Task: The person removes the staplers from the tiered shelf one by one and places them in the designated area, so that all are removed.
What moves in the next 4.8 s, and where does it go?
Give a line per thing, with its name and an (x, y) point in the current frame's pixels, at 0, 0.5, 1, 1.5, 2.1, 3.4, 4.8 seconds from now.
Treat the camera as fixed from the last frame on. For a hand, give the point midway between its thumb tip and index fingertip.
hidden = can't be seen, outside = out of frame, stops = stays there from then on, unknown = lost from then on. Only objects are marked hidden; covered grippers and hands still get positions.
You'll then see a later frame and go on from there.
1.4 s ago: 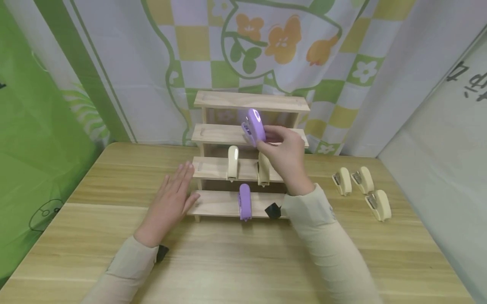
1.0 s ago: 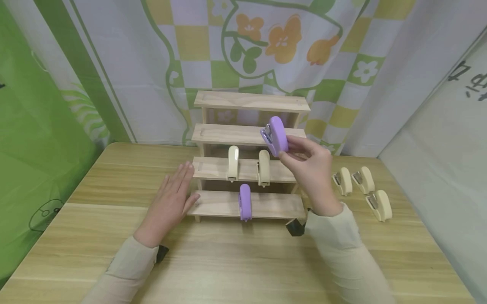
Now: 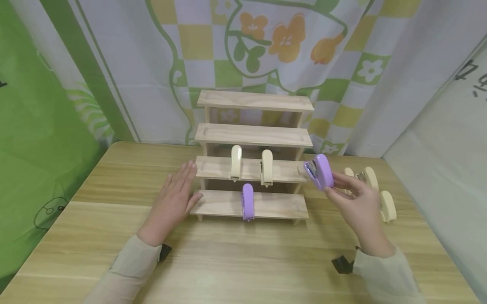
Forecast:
purple stapler: (320, 171) (334, 186) (347, 196) (358, 204) (360, 208) stops
right hand: (330, 181) (344, 194) (356, 202) (364, 211) (367, 215) (373, 211) (290, 180)

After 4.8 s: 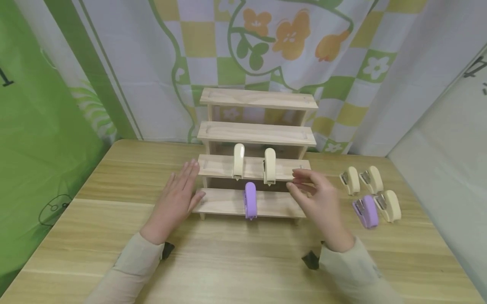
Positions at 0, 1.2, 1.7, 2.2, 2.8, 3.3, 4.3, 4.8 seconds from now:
cream stapler: (269, 165) (269, 165) (267, 165) (271, 168) (282, 174) (301, 182) (356, 194) (385, 207)
right hand: (293, 179) (273, 171) (275, 171) (280, 175) (293, 182) (314, 190) (367, 201) (393, 213)

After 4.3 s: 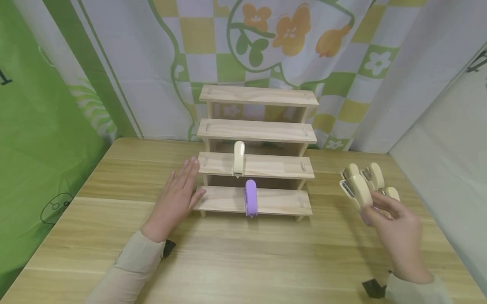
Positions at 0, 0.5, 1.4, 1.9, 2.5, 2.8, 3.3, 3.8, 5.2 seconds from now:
cream stapler: (357, 191) (385, 204) (413, 232) (416, 237) stops
right hand: (368, 199) (394, 210) (422, 233) (422, 238) (424, 241) (425, 233) (387, 202) (319, 185) (243, 165)

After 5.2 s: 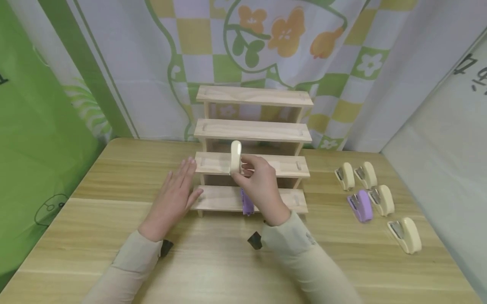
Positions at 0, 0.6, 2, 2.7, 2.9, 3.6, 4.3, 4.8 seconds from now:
cream stapler: (236, 157) (235, 156) (238, 153) (265, 155) (278, 155) (315, 154) (328, 158) (323, 168)
right hand: (240, 165) (239, 159) (247, 158) (276, 159) (289, 159) (324, 159) (335, 163) (331, 171)

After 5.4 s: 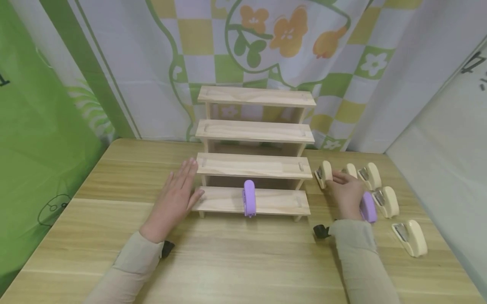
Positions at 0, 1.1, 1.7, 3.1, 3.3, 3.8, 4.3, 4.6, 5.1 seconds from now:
right hand: (332, 176) (333, 177) (330, 169) (263, 195) (260, 198) (253, 200) stops

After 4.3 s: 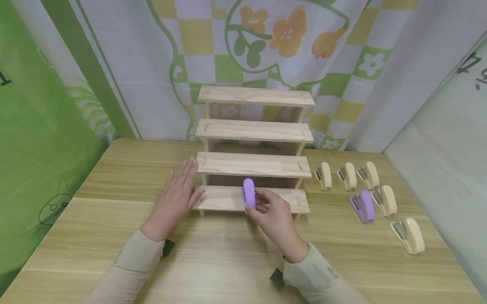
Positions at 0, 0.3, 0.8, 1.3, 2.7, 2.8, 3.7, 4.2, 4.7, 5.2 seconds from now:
purple stapler: (249, 195) (248, 196) (247, 198) (256, 199) (305, 201) (309, 201) (330, 201) (334, 204) stops
right hand: (253, 199) (254, 199) (254, 202) (262, 203) (313, 203) (316, 203) (337, 203) (339, 206) stops

